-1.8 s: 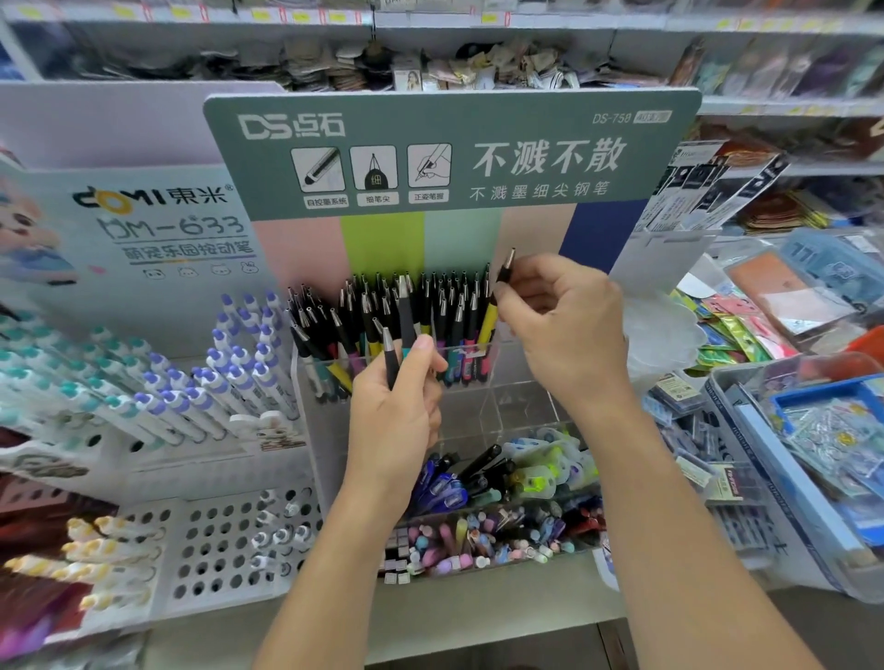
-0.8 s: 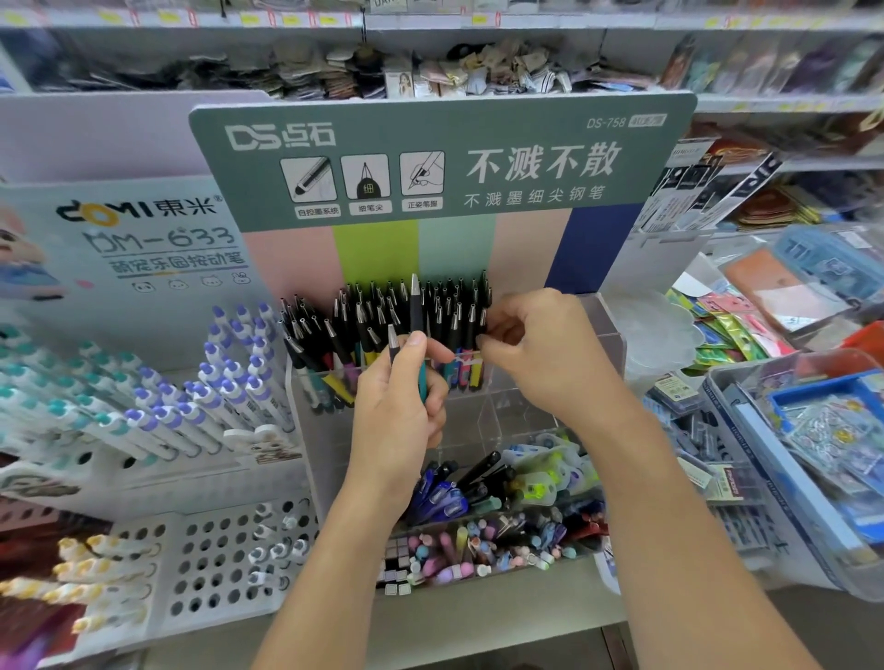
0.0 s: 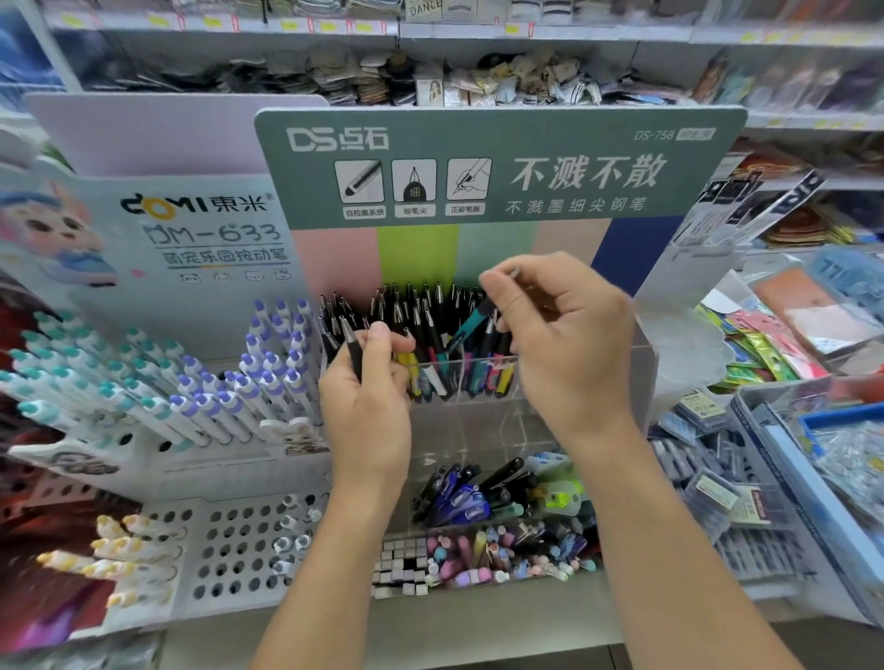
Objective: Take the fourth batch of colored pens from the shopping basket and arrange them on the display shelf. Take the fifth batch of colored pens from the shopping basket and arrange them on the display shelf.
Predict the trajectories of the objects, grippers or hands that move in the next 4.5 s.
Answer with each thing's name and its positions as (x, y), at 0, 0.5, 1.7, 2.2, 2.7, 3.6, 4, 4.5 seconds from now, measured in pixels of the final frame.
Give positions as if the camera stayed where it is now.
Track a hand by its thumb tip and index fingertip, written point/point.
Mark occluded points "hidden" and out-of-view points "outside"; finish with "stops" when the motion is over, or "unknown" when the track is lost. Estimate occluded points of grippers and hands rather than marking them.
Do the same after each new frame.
black-grip pen with silver tip: (355, 356) (411, 329) hidden hidden hidden hidden hidden hidden
left hand: (370, 325)/(411, 353) (408, 336)/(427, 336) (297, 332)/(307, 327) (317, 350)/(330, 313) (623, 454)/(640, 460) outside outside outside
right hand: (492, 274)/(490, 284) (436, 320)/(449, 301) (353, 313)/(364, 313) (380, 320)/(385, 312) (756, 490)/(754, 485) outside outside outside

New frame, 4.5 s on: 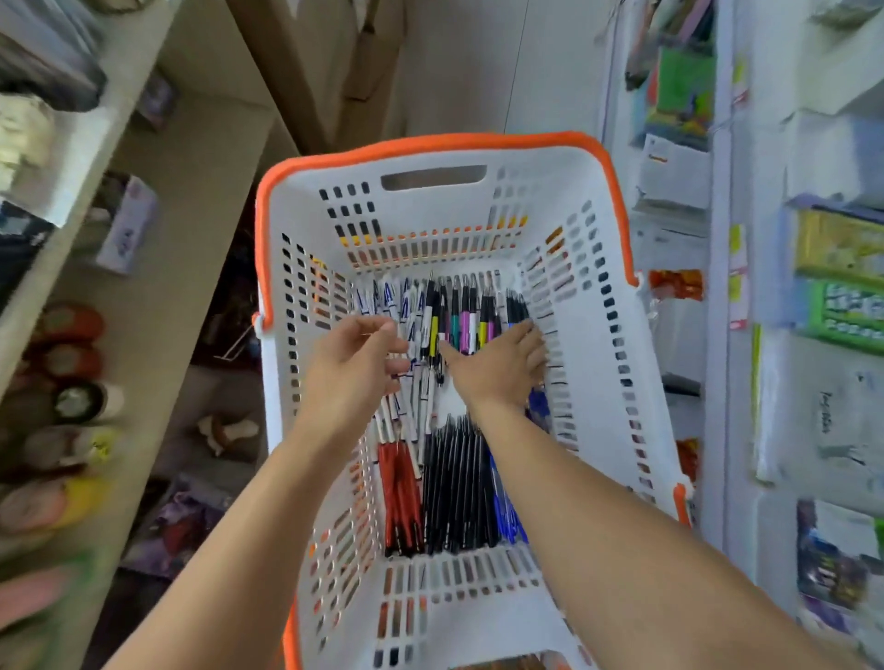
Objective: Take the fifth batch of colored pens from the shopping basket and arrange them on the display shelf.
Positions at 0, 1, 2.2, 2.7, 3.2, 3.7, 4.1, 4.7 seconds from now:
bunch of colored pens: (470, 321) (467, 323) (465, 319) (465, 325) (470, 337) (469, 340) (459, 340) (461, 341)
left hand: (382, 324)/(393, 322) (383, 376)/(393, 376) (383, 383)/(394, 385) (396, 396)/(403, 397) (391, 405)/(401, 406) (418, 419)/(426, 418) (409, 431)/(420, 435) (433, 439)/(434, 434)
right hand: (443, 338)/(538, 322) (431, 326)/(509, 304) (439, 323)/(498, 298) (433, 329)/(490, 291) (441, 343)/(482, 307) (452, 334)/(482, 303) (417, 335)/(471, 309) (437, 347)/(472, 303)

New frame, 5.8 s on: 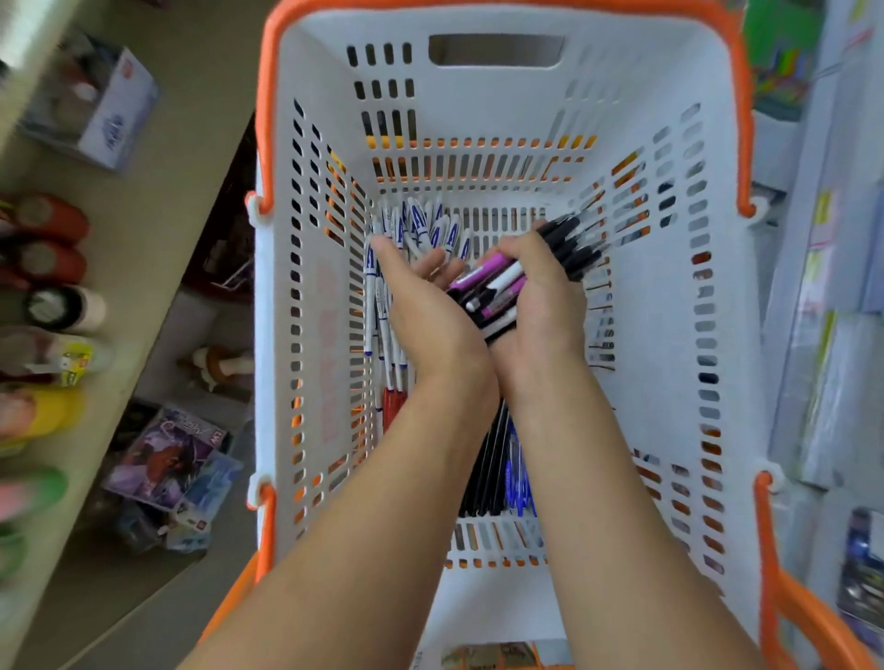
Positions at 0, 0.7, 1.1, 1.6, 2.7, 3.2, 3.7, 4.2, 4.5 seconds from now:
bunch of colored pens: (518, 273) (529, 436) outside hidden hidden hidden hidden hidden hidden
left hand: (388, 234)/(458, 248) (570, 282)/(623, 374) unknown
right hand: (482, 256)/(492, 256) (493, 337)/(473, 359) unknown

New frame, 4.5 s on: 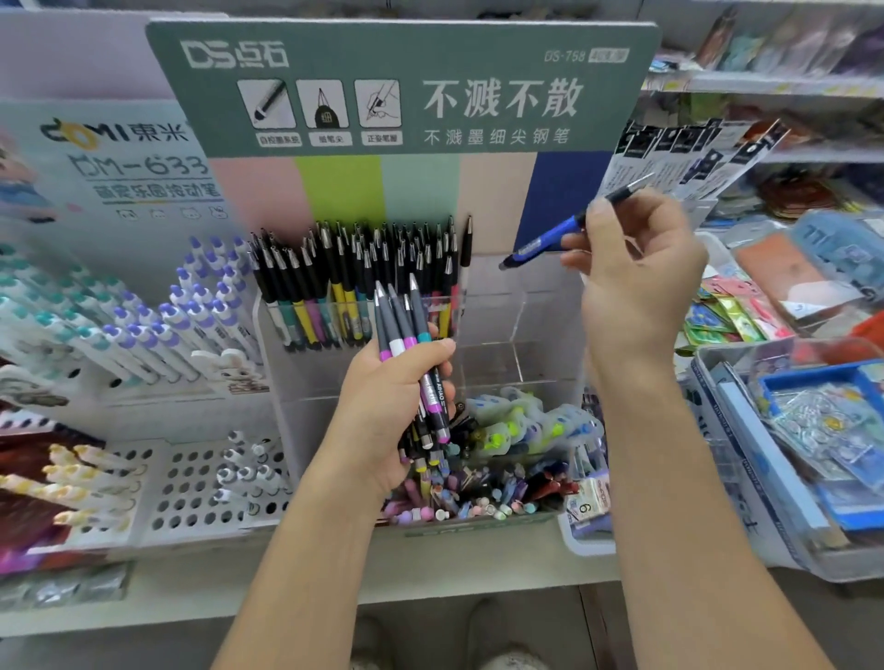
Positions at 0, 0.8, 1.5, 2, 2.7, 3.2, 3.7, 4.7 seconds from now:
bunch of colored pens: (414, 370) (416, 374) (434, 377) (402, 365) (410, 369) (418, 364) (446, 359) (433, 362)
blue pen with black grip: (566, 229) (502, 294) (502, 294) (502, 294) (473, 279) stops
teal pen with black grip: hidden hidden (459, 356) (527, 230) (473, 273) stops
blue pen with black grip: hidden hidden hidden hidden hidden hidden (473, 330) (492, 270)
left hand: (452, 346)/(445, 336) (445, 330)/(439, 341) (489, 351)/(477, 339) (436, 332)/(424, 329) (444, 336)/(438, 335) (452, 328)/(445, 327) (491, 335)/(494, 339) (461, 324)/(462, 324)
right hand: (599, 205)/(599, 209) (493, 241)/(493, 241) (461, 330)/(462, 333) (554, 212)/(556, 206) (484, 263)/(494, 236) (468, 263)/(482, 238) (470, 307)/(465, 321) (483, 234)/(487, 239)

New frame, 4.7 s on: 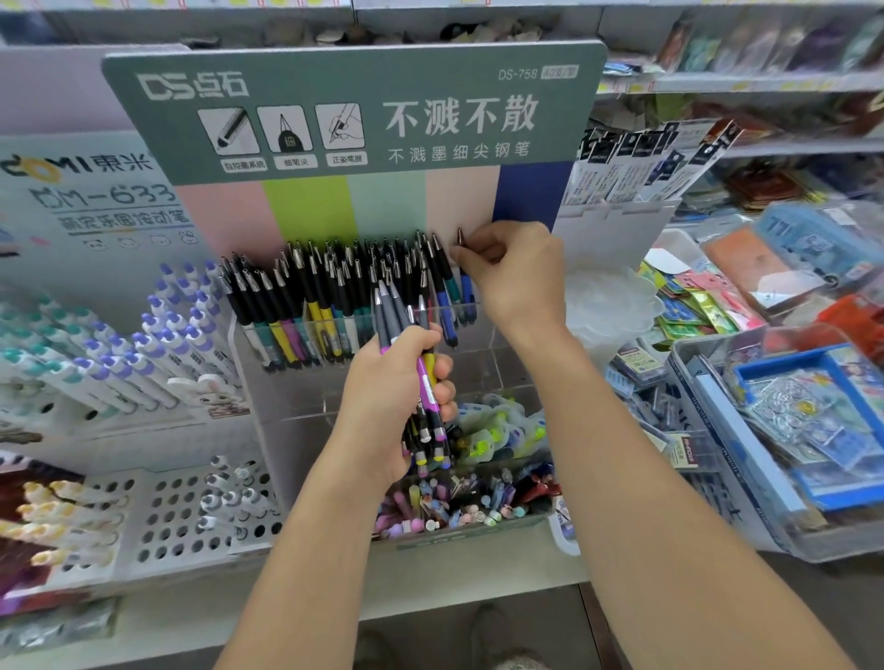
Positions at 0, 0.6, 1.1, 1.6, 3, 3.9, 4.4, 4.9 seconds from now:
bunch of colored pens: (412, 376) (425, 377) (421, 371) (409, 373) (426, 372) (402, 384) (402, 376) (445, 380)
yellow pen with black grip: (430, 359) (441, 360) (502, 277) (492, 239) (459, 293) stops
purple pen with black grip: hidden hidden (432, 367) (420, 368) (442, 367) (472, 277) (463, 263) (463, 263)
left hand: (437, 336)/(439, 336) (450, 333)/(461, 344) (443, 328)/(445, 332) (434, 313)/(430, 336) (462, 324)/(463, 329) (428, 324)/(422, 345) (424, 319)/(430, 336) (471, 317)/(486, 331)
right hand: (455, 246)/(460, 251) (436, 303)/(437, 339) (531, 215)/(526, 225) (504, 190)/(510, 198) (433, 301)/(435, 321) (471, 250)/(464, 247) (470, 264)/(474, 282) (463, 318)/(455, 327)

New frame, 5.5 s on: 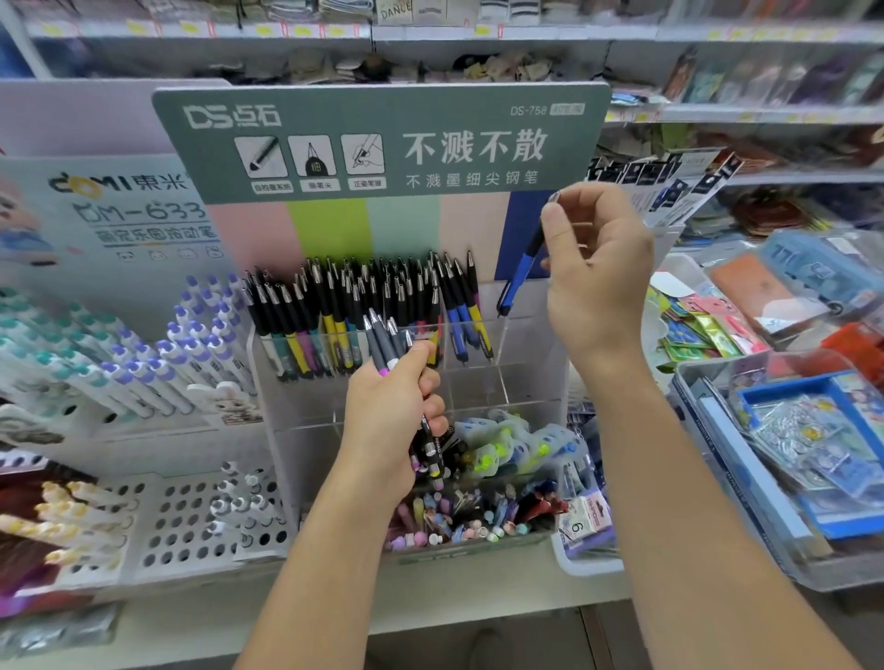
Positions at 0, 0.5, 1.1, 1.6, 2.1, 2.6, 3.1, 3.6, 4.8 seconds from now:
bunch of colored pens: (405, 394) (405, 392) (447, 389) (408, 379) (405, 372) (423, 367) (426, 376) (441, 377) (422, 380)
blue pen with black grip: (524, 265) (481, 295) (480, 293) (480, 293) (480, 293) (480, 293) (480, 293) hidden hidden
purple pen with black grip: hidden hidden (464, 380) (528, 263) (504, 249) (500, 254) (485, 282) (483, 281) hidden
black-grip pen with silver tip: hidden hidden hidden hidden hidden hidden hidden (461, 355) (482, 266)
yellow pen with black grip: hidden hidden hidden hidden hidden hidden (439, 372) hidden (456, 328)
left hand: (425, 345)/(430, 351) (416, 347)/(400, 352) (476, 351)/(487, 357) (429, 334)/(405, 337) (423, 327)/(384, 328) (445, 325)/(426, 325) (450, 323)/(453, 348) (478, 359)/(473, 350) (469, 350)/(464, 365)
right hand: (556, 206)/(552, 206) (482, 265)/(481, 259) (466, 339)/(463, 356) (581, 210)/(572, 216) (527, 208)/(520, 208) (523, 207)/(513, 207) (493, 253)/(500, 249) (451, 346)/(454, 341) (456, 279)/(458, 285)

